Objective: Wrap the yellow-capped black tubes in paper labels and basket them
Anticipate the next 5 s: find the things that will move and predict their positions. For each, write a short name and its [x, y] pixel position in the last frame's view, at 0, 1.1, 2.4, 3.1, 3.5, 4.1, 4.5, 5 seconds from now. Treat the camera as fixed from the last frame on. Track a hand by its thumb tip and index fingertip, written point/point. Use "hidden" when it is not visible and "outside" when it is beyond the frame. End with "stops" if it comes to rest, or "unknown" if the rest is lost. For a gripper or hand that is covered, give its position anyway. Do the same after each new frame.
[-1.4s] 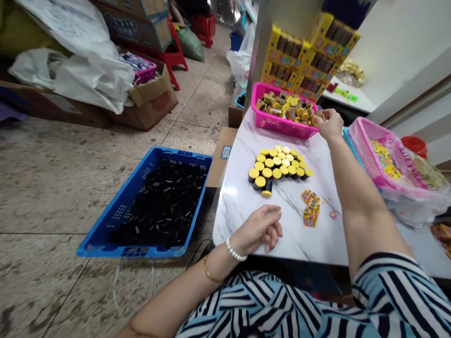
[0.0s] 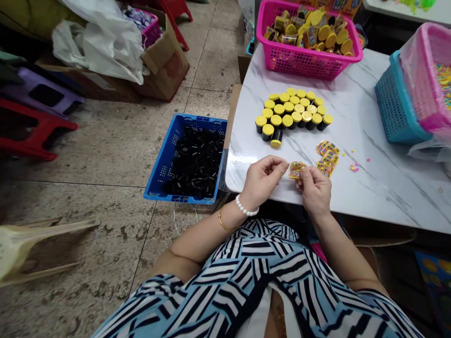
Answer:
yellow-capped black tube: [276, 139] [276, 139] [289, 152] [293, 161] [299, 161] [289, 161] [287, 163] [288, 167]
yellow printed label sleeve: [297, 170] [289, 172] [259, 163] [272, 162] stops
left hand: [292, 164]/[288, 169] [284, 170]/[284, 172] [255, 160]/[257, 161] [270, 159]/[266, 162] stops
right hand: [302, 168]/[299, 181] [295, 174]/[293, 180] [287, 160]/[293, 149] [292, 162]/[295, 156] [297, 162]/[296, 155] [290, 162]/[293, 155] [288, 164]/[291, 156] [287, 176]/[288, 161]

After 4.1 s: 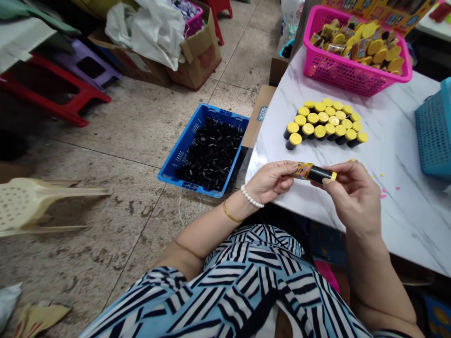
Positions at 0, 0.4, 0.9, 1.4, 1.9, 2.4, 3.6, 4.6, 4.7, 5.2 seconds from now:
yellow-capped black tube: [321, 176] [319, 177] [318, 181] [317, 182] [317, 182] [318, 178] [321, 164] [322, 164] [323, 164] [322, 168]
yellow printed label sleeve: [302, 171] [301, 171] [302, 174] [301, 175] [300, 174] [304, 173] [309, 162] [313, 163] [314, 162] [315, 167]
left hand: [303, 166]/[299, 170] [302, 166]/[297, 170] [302, 168]/[299, 171] [299, 167]/[292, 171] [299, 166]/[293, 170] [299, 168]/[296, 170] [320, 161]/[310, 160] [322, 165]/[312, 155] [325, 168]/[314, 158] [323, 158]/[313, 162]
right hand: [324, 177]/[328, 170] [321, 178]/[326, 171] [317, 190]/[322, 176] unknown

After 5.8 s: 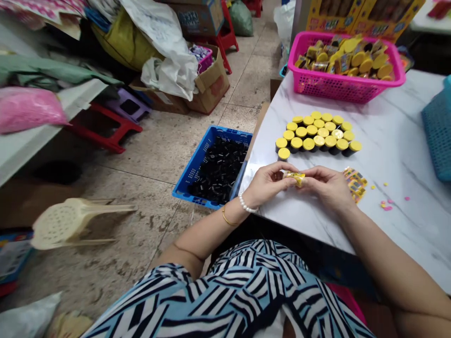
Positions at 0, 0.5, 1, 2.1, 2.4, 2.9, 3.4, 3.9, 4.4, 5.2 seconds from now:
yellow-capped black tube: [296, 177] [291, 185] [287, 184] [345, 52] hidden hidden hidden hidden hidden hidden
yellow printed label sleeve: [294, 177] [288, 185] [286, 183] [342, 53] hidden hidden hidden hidden hidden hidden
yellow printed label sleeve: hidden hidden hidden hidden hidden [344, 197] [345, 203] [314, 202] [308, 198] [287, 200]
left hand: [299, 182]/[297, 173] [291, 168]/[291, 179] [285, 165]/[288, 175] [284, 168]/[287, 173] [289, 172]/[289, 176] [289, 163]/[278, 153] [292, 168]/[285, 161] [319, 201]/[311, 205] [299, 189]/[294, 196] [283, 198]/[279, 197]
right hand: [299, 183]/[300, 176] [296, 188]/[295, 174] [286, 188]/[290, 174] [339, 55]/[352, 38] [361, 135]/[362, 135] [345, 200]/[346, 203] [344, 206]/[345, 203] [316, 212]/[314, 208] [314, 194]/[310, 205] [295, 197]/[293, 200]

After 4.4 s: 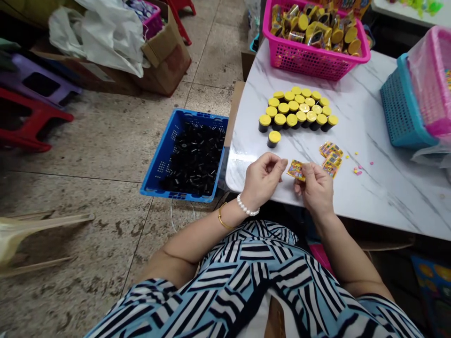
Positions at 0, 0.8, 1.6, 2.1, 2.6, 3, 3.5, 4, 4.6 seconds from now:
yellow-capped black tube: [273, 139] [273, 139] [273, 139] [273, 139] [273, 139] [273, 142] [282, 138] [286, 137] [285, 135]
yellow printed label sleeve: [297, 170] [279, 173] [273, 168] [268, 169] [251, 167] [252, 158] [265, 141] [267, 138] [276, 134]
left hand: [289, 160]/[284, 169] [275, 171]/[270, 171] [261, 170]/[261, 169] [267, 172]/[262, 171] [253, 166]/[251, 169] [252, 155]/[255, 160] [264, 137]/[261, 141] [267, 136]/[264, 138] [264, 135]/[259, 124]
right hand: [303, 164]/[298, 176] [285, 170]/[283, 173] [280, 165]/[280, 173] [274, 172]/[274, 175] [263, 158]/[264, 160] [269, 140]/[277, 131] [281, 137]/[285, 131] [285, 134]/[291, 131] [280, 142]/[291, 128]

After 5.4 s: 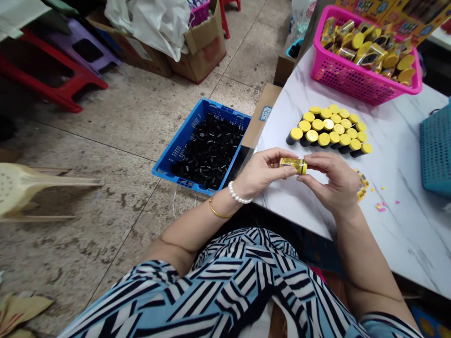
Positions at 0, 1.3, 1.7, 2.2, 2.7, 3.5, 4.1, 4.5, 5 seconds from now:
yellow-capped black tube: [295, 166] [290, 170] [288, 171] [322, 125] [343, 29] hidden hidden hidden hidden
yellow printed label sleeve: [290, 165] [288, 168] [288, 170] [320, 124] [339, 29] hidden hidden hidden hidden
yellow printed label sleeve: hidden hidden hidden hidden hidden [351, 200] [321, 186] [311, 188] [309, 189]
left hand: [304, 171]/[302, 160] [296, 148]/[291, 170] [297, 150]/[291, 173] [295, 150]/[298, 163] [301, 159]/[301, 165] [313, 179]/[307, 177] [322, 185]/[313, 185] [300, 186]/[298, 190] [299, 190]/[298, 190]
right hand: [297, 183]/[306, 161] [297, 172]/[301, 170] [293, 177]/[293, 172] [320, 132]/[317, 127] [343, 47]/[342, 49] [358, 199]/[359, 195] [327, 190]/[336, 176] [320, 179]/[307, 189] [317, 182]/[304, 189]

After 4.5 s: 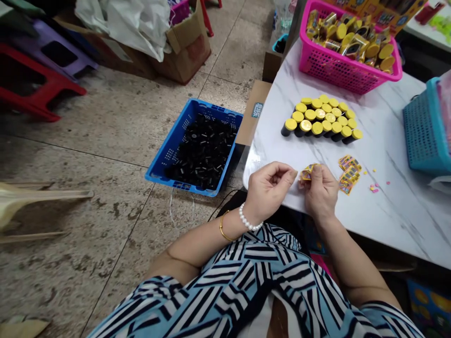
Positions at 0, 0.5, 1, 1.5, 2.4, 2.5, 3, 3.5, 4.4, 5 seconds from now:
yellow-capped black tube: [289, 127] [289, 127] [289, 127] [289, 127] [288, 129] [304, 135] [301, 156] [288, 158] [294, 159] [295, 155]
yellow printed label sleeve: [307, 174] [306, 174] [302, 171] [294, 172] [276, 162] [274, 157] [283, 156] [279, 157] [288, 157] [288, 152]
left hand: [298, 171]/[296, 176] [297, 175]/[296, 177] [293, 178]/[290, 180] [297, 179]/[290, 174] [271, 158]/[272, 160] [269, 153]/[273, 156] [282, 153]/[282, 156] [294, 161]/[289, 152] [300, 151]/[294, 157] [298, 147]/[292, 155]
right hand: [315, 164]/[304, 176] [313, 167]/[301, 176] [308, 169]/[298, 182] [295, 177]/[293, 184] [287, 133]/[287, 124] [299, 140]/[299, 131] [296, 159]/[311, 149] [289, 171]/[296, 151] [299, 162]/[299, 151] [292, 169]/[301, 151]

